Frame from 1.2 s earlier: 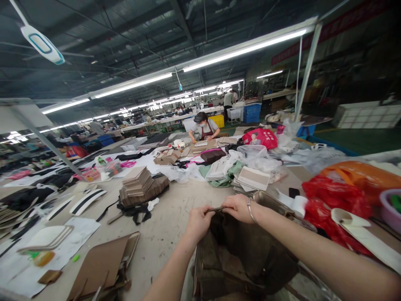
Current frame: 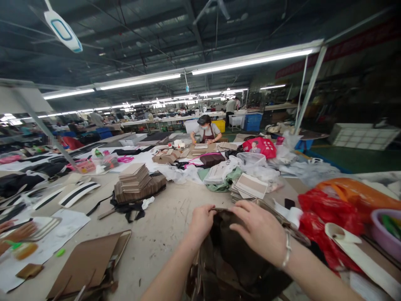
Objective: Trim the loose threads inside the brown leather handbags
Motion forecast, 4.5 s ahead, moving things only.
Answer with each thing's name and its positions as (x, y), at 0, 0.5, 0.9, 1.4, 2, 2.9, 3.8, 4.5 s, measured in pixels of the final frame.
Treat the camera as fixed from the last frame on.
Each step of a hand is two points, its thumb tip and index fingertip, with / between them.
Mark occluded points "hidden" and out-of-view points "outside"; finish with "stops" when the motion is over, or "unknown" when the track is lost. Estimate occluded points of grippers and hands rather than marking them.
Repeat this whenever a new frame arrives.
left hand: (215, 211)/(217, 206) (216, 211)/(219, 207) (219, 212)/(224, 210) (222, 213)/(226, 211) (220, 210)/(223, 212) (223, 212)/(226, 211) (223, 212)/(224, 213) (224, 213)/(223, 215)
right hand: (232, 226)/(227, 213) (224, 215)/(221, 212) (226, 212)/(226, 214) (228, 210)/(228, 213) (229, 216)/(231, 210) (231, 213)/(229, 212) stops

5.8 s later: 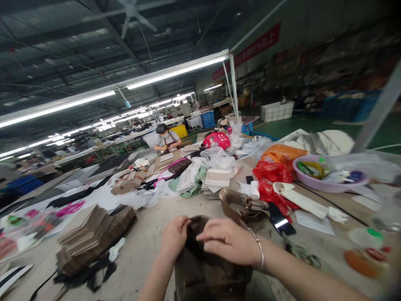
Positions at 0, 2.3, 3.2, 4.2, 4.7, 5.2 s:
brown leather handbag: (210, 266) (189, 282) (180, 283) (187, 273) stops
left hand: (188, 220)/(190, 224) outside/(150, 294) (160, 278)/(150, 266) (151, 279)/(155, 270) (149, 278)/(150, 265) (151, 275)/(150, 265)

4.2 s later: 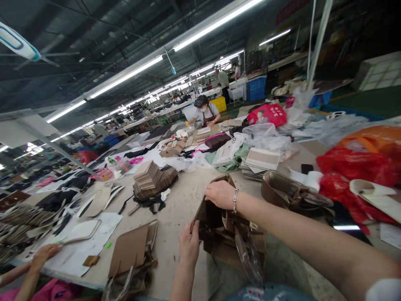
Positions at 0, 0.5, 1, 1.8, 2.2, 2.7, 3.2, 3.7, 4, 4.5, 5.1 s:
brown leather handbag: (227, 230) (228, 228) (228, 229) (229, 226) (229, 227) (229, 226) (230, 226) (229, 225) (228, 224) stops
left hand: (197, 222)/(199, 218) (196, 221)/(195, 212) (197, 220)/(195, 213) (193, 217)/(195, 218) (195, 218)/(197, 219) (196, 219)/(195, 214) (200, 201)/(199, 202) (201, 200)/(200, 194) (203, 197)/(204, 196) (200, 194)/(200, 199) (209, 196)/(207, 189)
right hand: (206, 199)/(210, 198) (204, 197)/(207, 196) (204, 197)/(208, 195) (209, 196)/(214, 194) (206, 191)/(209, 187) (205, 190)/(207, 189) (205, 189)/(208, 188) (205, 189)/(208, 188) (204, 189)/(208, 188) (211, 185)/(212, 181) (211, 181)/(215, 181)

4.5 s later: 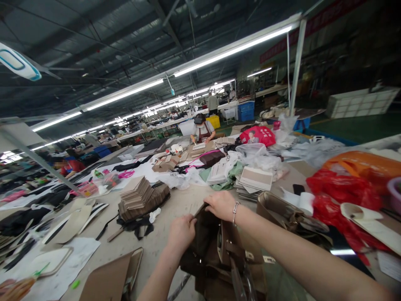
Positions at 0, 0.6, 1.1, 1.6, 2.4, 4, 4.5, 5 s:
brown leather handbag: (222, 255) (223, 254) (223, 254) (223, 253) (222, 254) (217, 248) (228, 257) (230, 260)
left hand: (194, 220)/(194, 225) (204, 222)/(201, 213) (202, 211)/(206, 211) (203, 212)/(206, 213) (204, 214)/(204, 220) (204, 204)/(200, 211) (196, 212)/(196, 224) (201, 234)/(204, 250)
right hand: (206, 209)/(207, 204) (206, 205)/(210, 204) (207, 206)/(209, 205) (207, 205)/(211, 204) (207, 204)/(210, 204) (236, 247)/(234, 212) (238, 220)/(232, 214) (239, 206)/(235, 206)

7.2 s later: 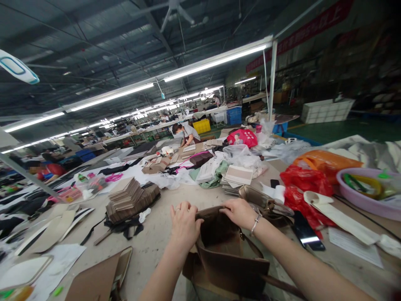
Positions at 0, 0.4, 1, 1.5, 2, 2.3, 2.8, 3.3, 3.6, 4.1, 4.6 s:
brown leather handbag: (227, 253) (227, 255) (226, 253) (225, 251) (221, 250) (219, 251) (218, 253) (218, 249) (214, 249) (205, 248) (203, 249)
left hand: (201, 221)/(197, 216) (196, 228)/(194, 222) (195, 215)/(194, 221) (195, 212)/(195, 219) (193, 213)/(193, 219) (193, 214)/(194, 219) (192, 216)/(193, 221) (181, 217)/(182, 215) (203, 241)/(200, 225) (179, 224)/(175, 229) (191, 221)/(191, 217)
right hand: (221, 210)/(219, 209) (221, 209)/(219, 209) (221, 209)/(221, 210) (219, 208)/(219, 209) (213, 208)/(213, 207) (211, 209)/(214, 211) (202, 211)/(211, 214) (199, 211)/(206, 212) (200, 206)/(206, 208) (204, 211)/(209, 214) (204, 211)/(210, 213)

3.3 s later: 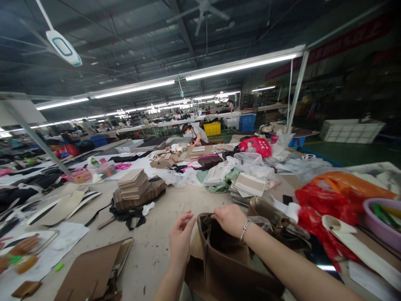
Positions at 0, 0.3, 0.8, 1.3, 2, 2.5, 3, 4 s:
brown leather handbag: (229, 261) (226, 261) (216, 258) (213, 258) (216, 264) (212, 264) (212, 263) (221, 257)
left hand: (194, 219)/(193, 217) (215, 249)/(212, 232) (189, 226)/(185, 231) (203, 225)/(202, 221) (205, 224)/(202, 223) (203, 220)/(202, 221) (204, 224)/(201, 216) (195, 218)/(204, 211)
right hand: (212, 216)/(218, 218) (212, 211)/(217, 214) (218, 217)/(222, 221) (217, 217)/(222, 220) (220, 219)/(226, 222) (212, 219)/(213, 206) (208, 213)/(214, 216) (215, 214)/(219, 218)

